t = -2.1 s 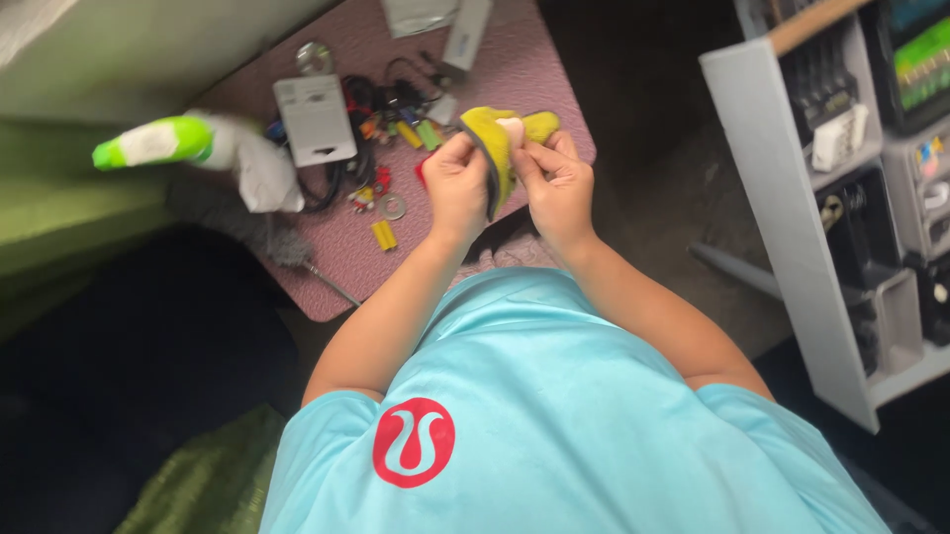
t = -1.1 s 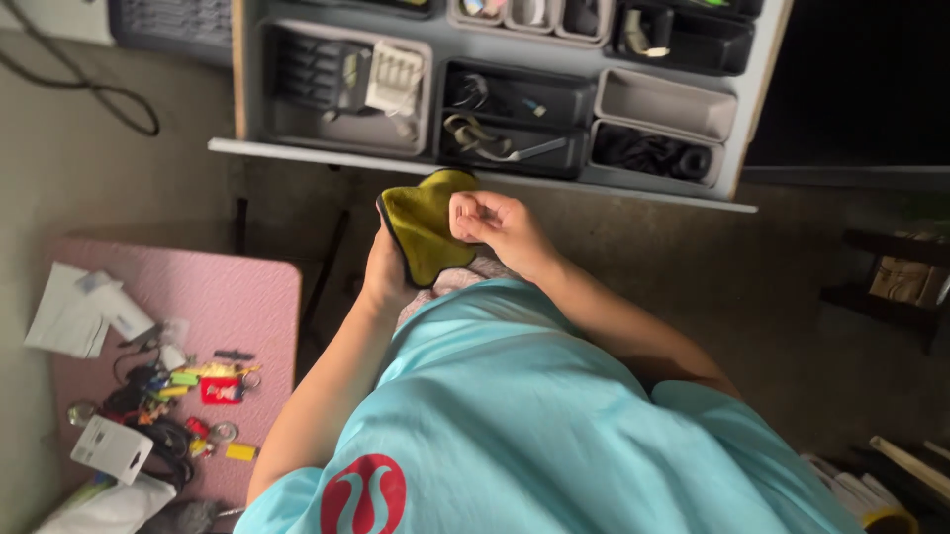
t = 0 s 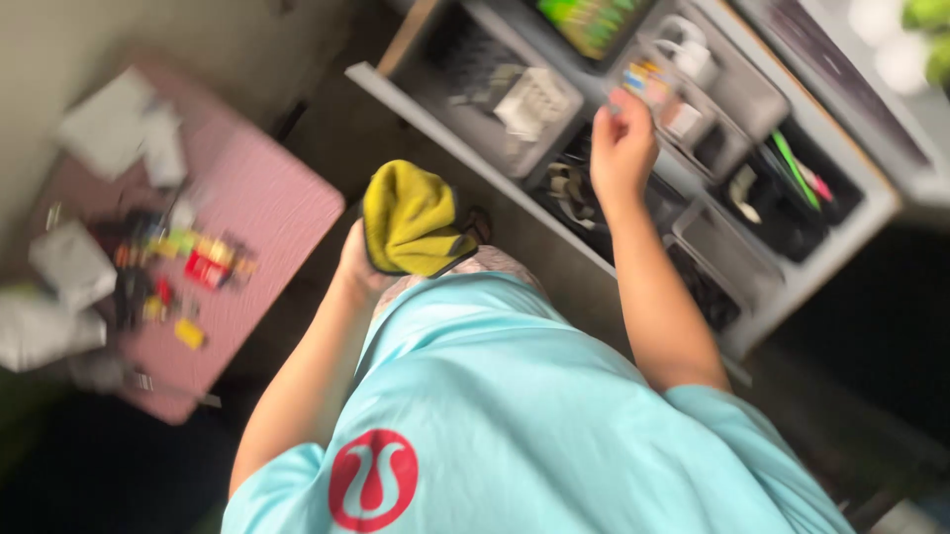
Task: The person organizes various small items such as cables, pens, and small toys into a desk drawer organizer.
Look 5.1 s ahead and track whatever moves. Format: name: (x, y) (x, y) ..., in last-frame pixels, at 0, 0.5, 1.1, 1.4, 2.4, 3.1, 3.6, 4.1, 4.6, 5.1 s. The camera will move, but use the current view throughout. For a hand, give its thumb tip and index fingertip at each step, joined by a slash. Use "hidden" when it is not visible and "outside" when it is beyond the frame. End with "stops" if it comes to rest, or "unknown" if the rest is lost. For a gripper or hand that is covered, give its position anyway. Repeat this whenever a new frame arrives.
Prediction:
yellow and grey cloth: (414, 220) (261, 368) (217, 443) (221, 409) (217, 409) (226, 339) (254, 344) (246, 320) (306, 285) (258, 342)
black stick-shaped clip: (222, 294) (222, 294) (238, 310) (269, 270) (245, 246) stops
blue-haired figure keychain: hidden hidden (108, 433) (108, 433) (114, 377) (172, 386) (211, 392) (247, 310) (280, 236) (277, 218)
left hand: (381, 206)/(411, 204) (230, 370)/(249, 352) (189, 453)/(190, 422) (189, 425)/(197, 396) (196, 419)/(203, 385) (211, 352)/(212, 336) (220, 351)/(249, 340) (221, 321)/(242, 316) (272, 275)/(292, 264) (225, 324)/(246, 308)
right hand: (595, 112)/(607, 97) (309, 290)/(296, 279) (262, 310)/(249, 288) (286, 276)/(277, 262) (213, 320)/(199, 308) (246, 346)/(244, 342) (251, 368)/(269, 363) (248, 332)/(262, 334) (275, 212)/(284, 208) (243, 170)/(250, 172)

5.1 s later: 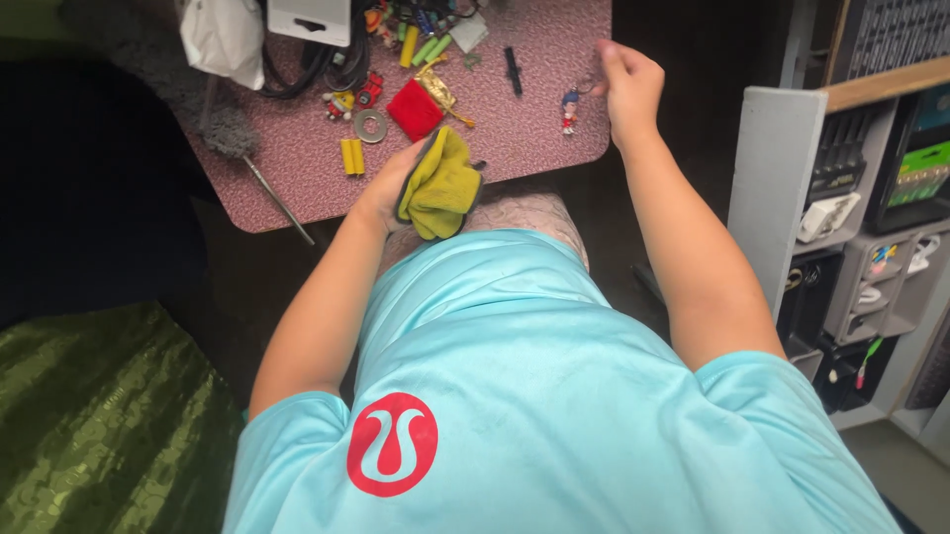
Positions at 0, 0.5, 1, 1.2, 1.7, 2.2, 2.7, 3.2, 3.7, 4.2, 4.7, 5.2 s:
yellow and grey cloth: (441, 184) (382, 220) (377, 191) (434, 168) (477, 170) (492, 187) (429, 196) (376, 236) (380, 178) (488, 177) (509, 190) (496, 209)
blue-haired figure keychain: (570, 111) (559, 136) stops
red figure keychain: (370, 90) (376, 127) (384, 169) (405, 172) (456, 180) (508, 188) (551, 138) (541, 154) stops
yellow-haired figure keychain: (340, 105) (340, 105) (340, 105) (340, 105) (340, 105) (340, 105) (340, 105) (396, 127) (452, 149) (509, 171) hidden hidden
left hand: (435, 142)/(457, 144) (351, 193)/(377, 175) (354, 169)/(387, 154) (430, 152)/(446, 152) (479, 157)/(486, 152) (486, 160)/(487, 175) (391, 173)/(430, 171) (326, 219)/(369, 199) (373, 188)/(389, 166) (496, 169)/(497, 160) (514, 182)/(513, 175) (504, 192)/(497, 195)
right hand: (598, 47)/(588, 48) (362, 128)/(356, 106) (386, 167)/(384, 157) (438, 176)/(444, 157) (480, 204)/(482, 187) (517, 202)/(509, 182) (551, 160)/(534, 149) (341, 147)/(334, 136) (394, 199)/(393, 187) (506, 192)/(507, 166) (524, 205)/(526, 195) (530, 211)/(531, 203)

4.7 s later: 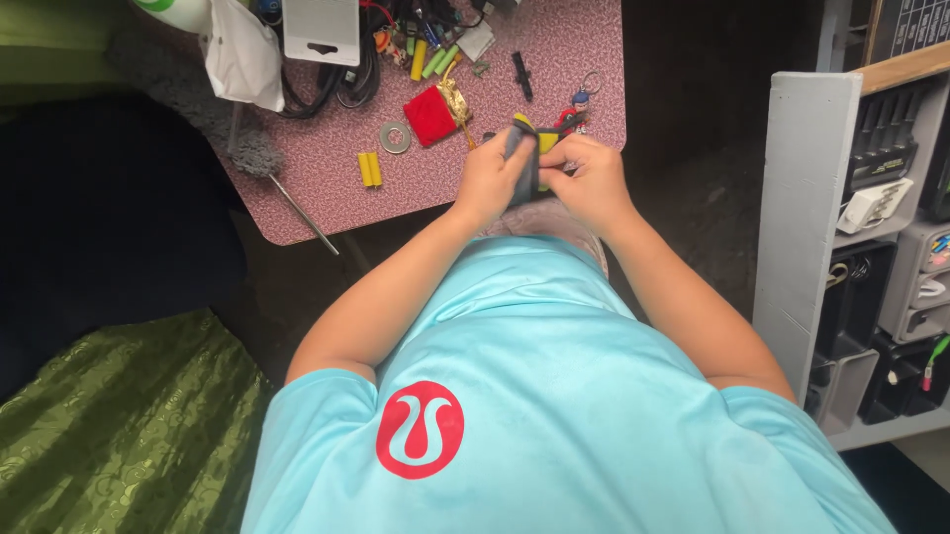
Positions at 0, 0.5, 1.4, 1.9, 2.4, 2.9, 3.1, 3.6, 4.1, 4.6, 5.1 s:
yellow and grey cloth: (527, 157) (515, 180) (438, 151) (399, 124) (485, 109) (517, 81) (516, 87) (508, 140) (501, 137) (505, 155) (508, 134)
black figure keychain: hidden hidden outside outside (498, 78) (504, 85) (507, 88) (514, 96) (503, 103) (509, 115) (522, 102)
left hand: (532, 147)/(531, 142) (522, 162)/(516, 167) (422, 144)/(443, 88) (328, 113)/(388, 86) (497, 87)/(494, 61) (498, 94)/(523, 73) (508, 100)/(521, 69) (488, 106)/(494, 56) (483, 85)/(502, 103) (499, 85)/(513, 97) (514, 121)/(519, 87)
right hand: (542, 171)/(543, 159) (549, 177)/(549, 169) (485, 25)/(481, 15) outside (510, 95)/(503, 83) (518, 100)/(513, 80) (506, 105)/(505, 93) (500, 117)/(513, 84) (499, 137)/(506, 93) (502, 131)/(520, 111) (518, 126)/(511, 85)

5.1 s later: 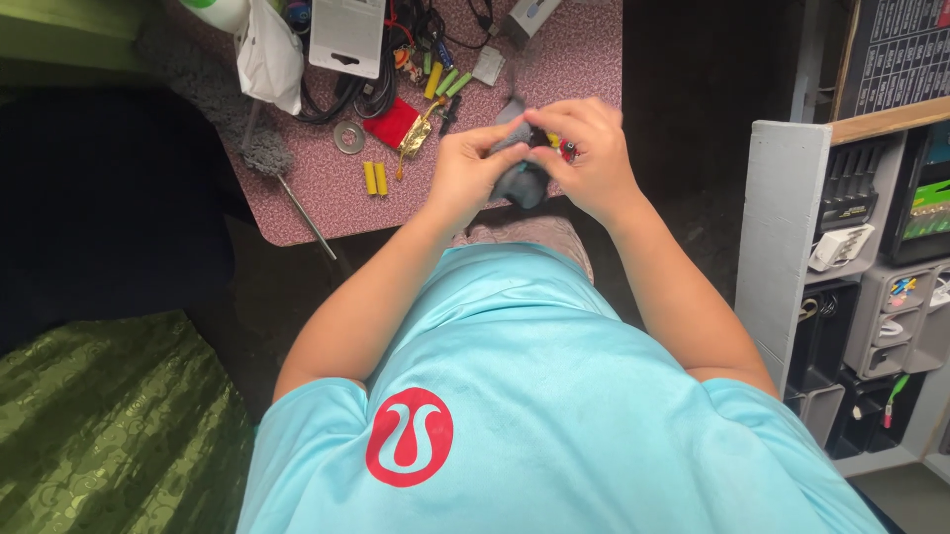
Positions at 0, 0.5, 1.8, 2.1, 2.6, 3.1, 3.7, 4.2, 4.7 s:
yellow and grey cloth: (520, 163) (462, 172) (393, 155) (467, 139) (524, 188) (478, 183) (428, 194) (378, 201) (446, 174)
black figure keychain: (539, 136) (535, 124) hidden hidden (534, 118) stops
blue figure keychain: hidden hidden outside (486, 105) (498, 135) (508, 160) hidden hidden (506, 140)
orange figure keychain: (404, 61) (404, 61) (404, 61) (404, 61) (404, 61) (404, 61) (404, 61) (405, 76) (451, 160)
left hand: (526, 152)/(532, 121) (424, 127)/(453, 132) (373, 155)/(380, 122) (456, 131)/(465, 108) (528, 169)/(535, 155) (457, 148)/(480, 153) (366, 176)/(419, 165) (356, 195)/(376, 175) (443, 159)/(453, 145)
right hand: (531, 157)/(528, 119) (540, 127)/(534, 105) outside (473, 145)/(479, 136) (544, 171)/(546, 151) (541, 157)/(544, 141) (466, 109)/(478, 99) (413, 76)/(415, 86) (459, 192)/(458, 180)

